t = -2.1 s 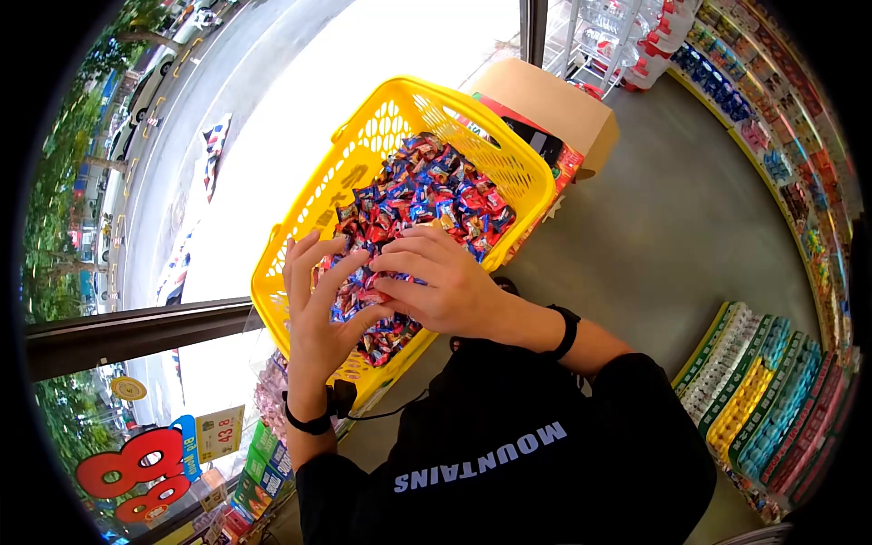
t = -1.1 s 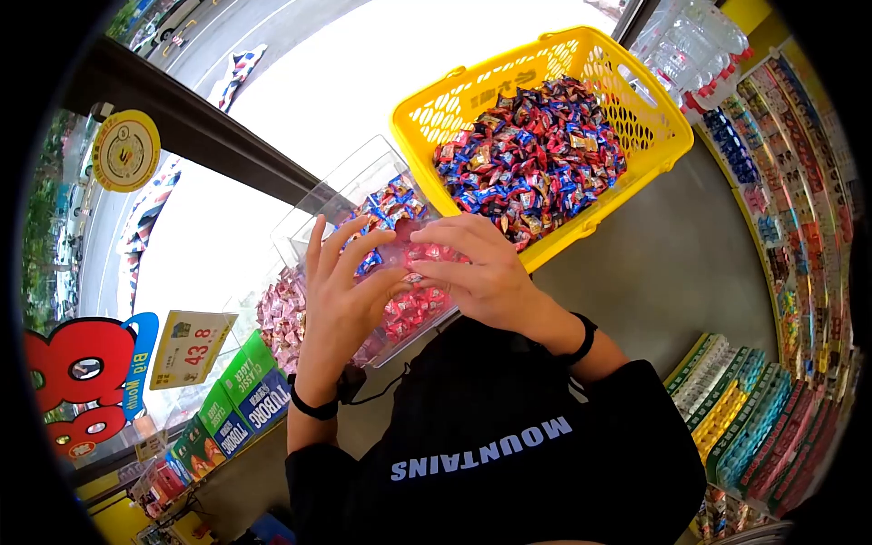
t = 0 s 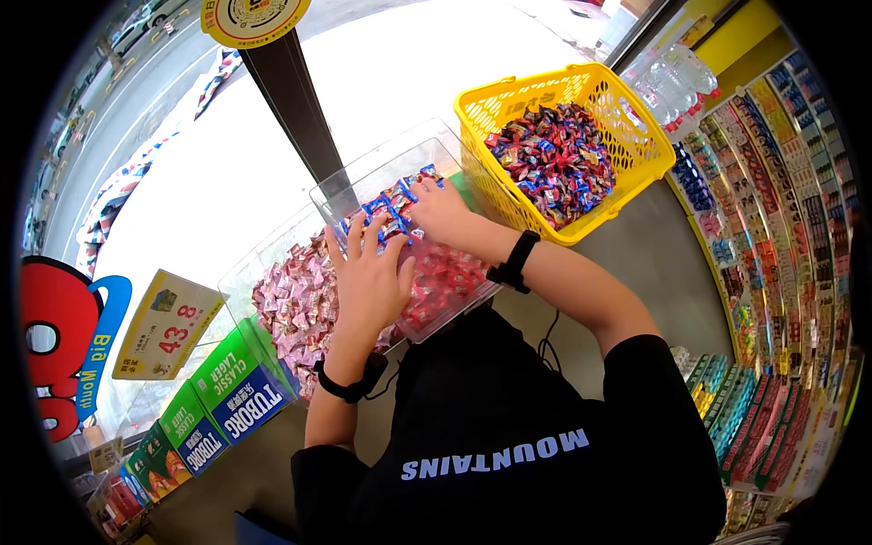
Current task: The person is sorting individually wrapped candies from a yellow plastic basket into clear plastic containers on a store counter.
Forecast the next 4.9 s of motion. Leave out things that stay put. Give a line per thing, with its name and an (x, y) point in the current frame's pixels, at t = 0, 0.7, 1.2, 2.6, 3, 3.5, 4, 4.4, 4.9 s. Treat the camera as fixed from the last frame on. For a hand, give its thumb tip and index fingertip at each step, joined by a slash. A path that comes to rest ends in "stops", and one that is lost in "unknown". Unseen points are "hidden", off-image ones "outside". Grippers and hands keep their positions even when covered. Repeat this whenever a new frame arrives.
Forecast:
red and blue wrapped candy: hidden hidden hidden hidden hidden hidden (595, 191) (625, 199) (626, 182)
left hand: (408, 259)/(403, 240) (410, 260)/(402, 238) (408, 260)/(401, 236) (471, 257)/(460, 233) (475, 250)/(467, 230) (488, 238)/(484, 219) (555, 209)/(560, 172) (613, 208)/(615, 187) (623, 191)/(621, 178)
right hand: (424, 222)/(424, 219) (427, 219)/(428, 215) (437, 239)/(430, 226) (552, 194)/(538, 181) (547, 175)/(542, 173) (547, 187)/(533, 178) (600, 199)/(597, 184) (627, 201)/(630, 184) (630, 190)/(630, 175)

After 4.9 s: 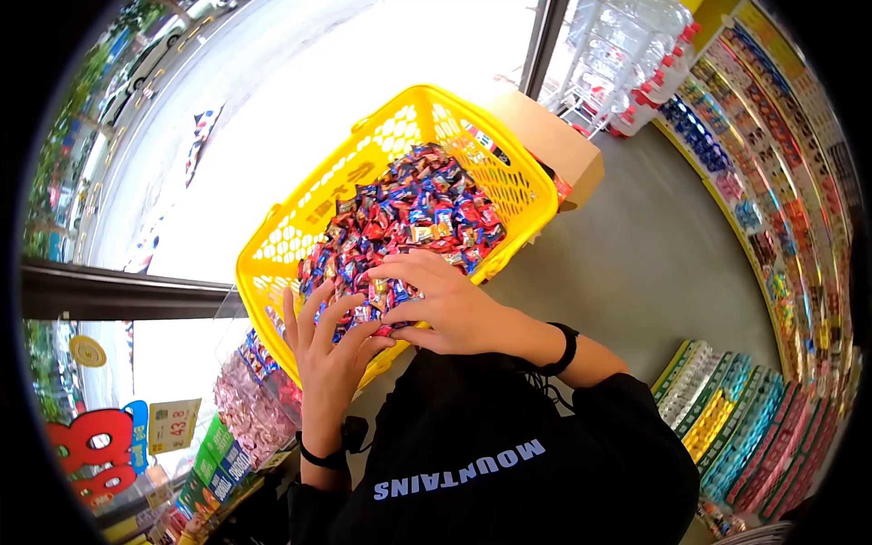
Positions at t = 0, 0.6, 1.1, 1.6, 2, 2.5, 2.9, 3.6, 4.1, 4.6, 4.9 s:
red and blue wrapped candy: (386, 328) (357, 372) (354, 432) (348, 455) (276, 415) (282, 348) (298, 329) hidden hidden hidden hidden
left hand: (387, 339)/(370, 330) (344, 378)/(341, 367) (342, 430)/(343, 427) (339, 453)/(340, 450) (274, 420)/(269, 412) (283, 361)/(274, 347) (295, 342)/(287, 329) (302, 337)/(292, 316) (295, 336)/(287, 317) (270, 366)/(264, 354) (282, 380)/(272, 362)
right hand: (398, 336)/(385, 321) (359, 386)/(375, 380) (366, 441)/(362, 433) (360, 461)/(359, 457) (312, 445)/(307, 437) (308, 439)/(301, 434) (313, 440)/(305, 434) (323, 435)/(315, 430) (324, 427)/(315, 420) (336, 425)/(327, 415) (363, 426)/(353, 414)

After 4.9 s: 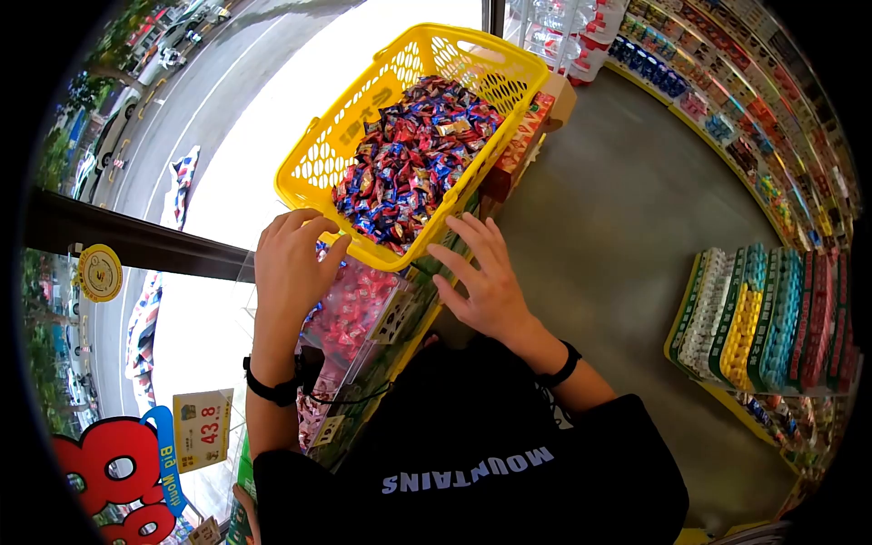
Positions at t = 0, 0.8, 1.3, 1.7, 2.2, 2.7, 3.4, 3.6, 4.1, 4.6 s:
red and blue wrapped candy: hidden hidden hidden hidden hidden (450, 105) (491, 194) (491, 231) (519, 299) (524, 339)
left hand: (343, 242)/(330, 225) (407, 215)/(393, 169) (414, 221)/(402, 179) (402, 122)/(400, 75) (442, 120)/(443, 110) (455, 109)/(446, 103) (484, 196)/(480, 182) (485, 237)/(481, 220) (502, 303)/(509, 288) (504, 341)/(509, 331)
right hand: (439, 280)/(430, 248) (443, 240)/(442, 187) (414, 223)/(416, 178) (448, 168)/(447, 127) (479, 112)/(475, 86) (487, 118)/(485, 91) (500, 206)/(504, 188) (501, 244)/(505, 232) (523, 308)/(533, 298) (534, 346)/(540, 333)

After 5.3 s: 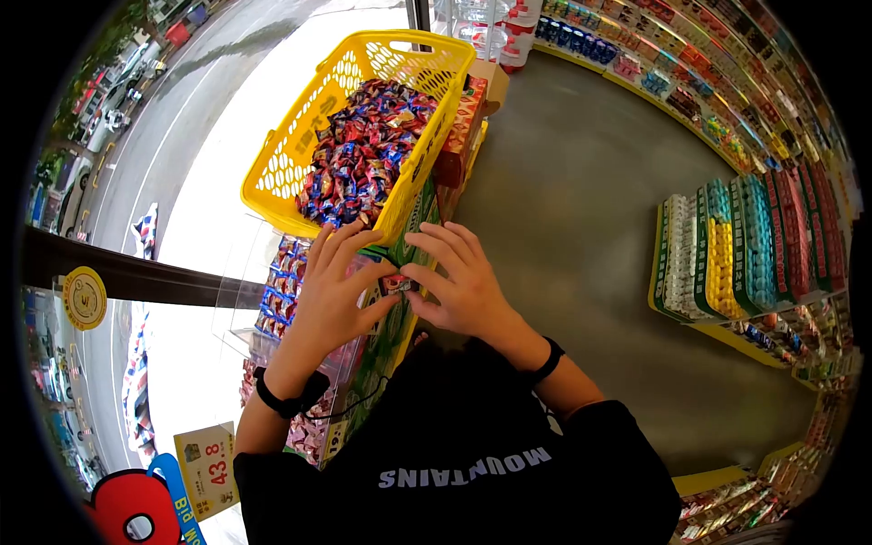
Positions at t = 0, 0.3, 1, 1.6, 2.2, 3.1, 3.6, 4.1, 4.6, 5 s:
red and blue wrapped candy: (396, 283) (365, 291) (375, 277) (328, 286) hidden hidden hidden hidden hidden hidden
left hand: (391, 295)/(387, 270) (363, 297)/(357, 277) (373, 284)/(363, 269) (335, 284)/(320, 276) (316, 270)/(305, 267) (331, 307)/(317, 265) (325, 295)/(314, 255) (341, 238)/(325, 205) (388, 196)/(374, 160) (371, 105)/(367, 72)
right hand: (413, 292)/(409, 270) (385, 296)/(371, 273) (394, 277)/(375, 259) (391, 269)/(370, 247) (402, 267)/(388, 248) (416, 272)/(406, 255) (420, 278)/(410, 260) (439, 273)/(427, 244) (498, 264)/(493, 235) (459, 208)/(449, 176)

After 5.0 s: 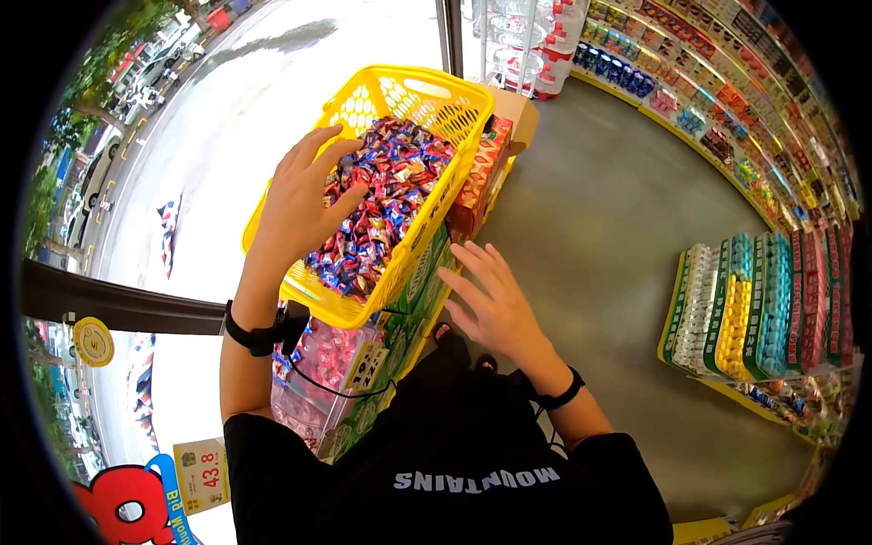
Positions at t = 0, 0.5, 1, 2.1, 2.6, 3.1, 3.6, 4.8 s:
red and blue wrapped candy: hidden hidden hidden (405, 179) (404, 196) (456, 294) (448, 391) hidden
left hand: (358, 187)/(355, 146) (392, 164)/(395, 139) (386, 199)/(383, 191) (389, 196)/(397, 184) (403, 215)/(413, 198) (456, 306)/(453, 283) (439, 399)/(432, 385) (264, 396)/(255, 376)
right hand: (450, 302)/(440, 272) (402, 236)/(388, 201) (400, 190)/(389, 164) (393, 202)/(400, 191) (411, 210)/(406, 189) (480, 292)/(469, 277) (453, 387)/(451, 379) (296, 399)/(283, 385)

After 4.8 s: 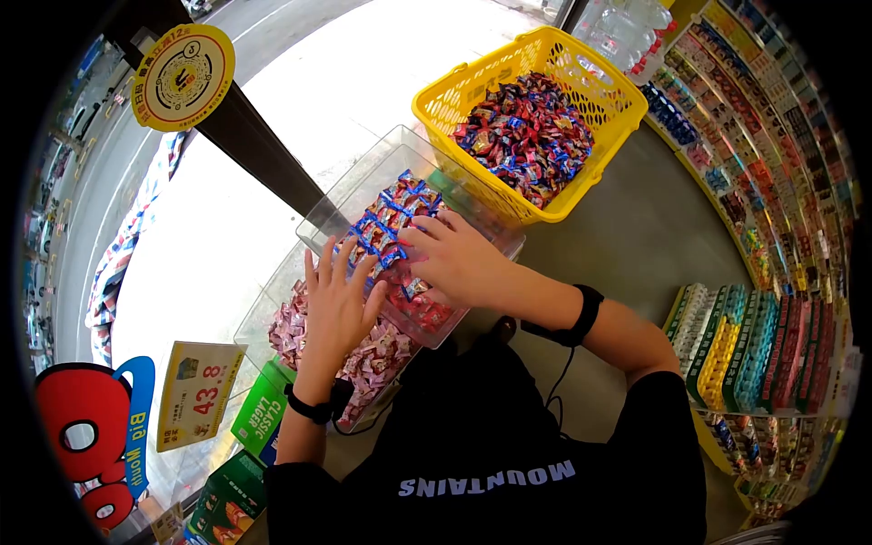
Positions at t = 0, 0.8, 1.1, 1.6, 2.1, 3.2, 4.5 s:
left hand: (379, 282)/(373, 256) (376, 286)/(363, 240) (380, 284)/(363, 240) (377, 285)/(367, 239) (380, 286)/(369, 243) (535, 193)/(520, 150) (539, 171)/(522, 132)
right hand: (429, 292)/(420, 272) (395, 292)/(385, 279) (386, 283)/(375, 270) (418, 240)/(396, 227) (406, 258)/(393, 247) (589, 159)/(585, 131) (545, 142)/(528, 145)

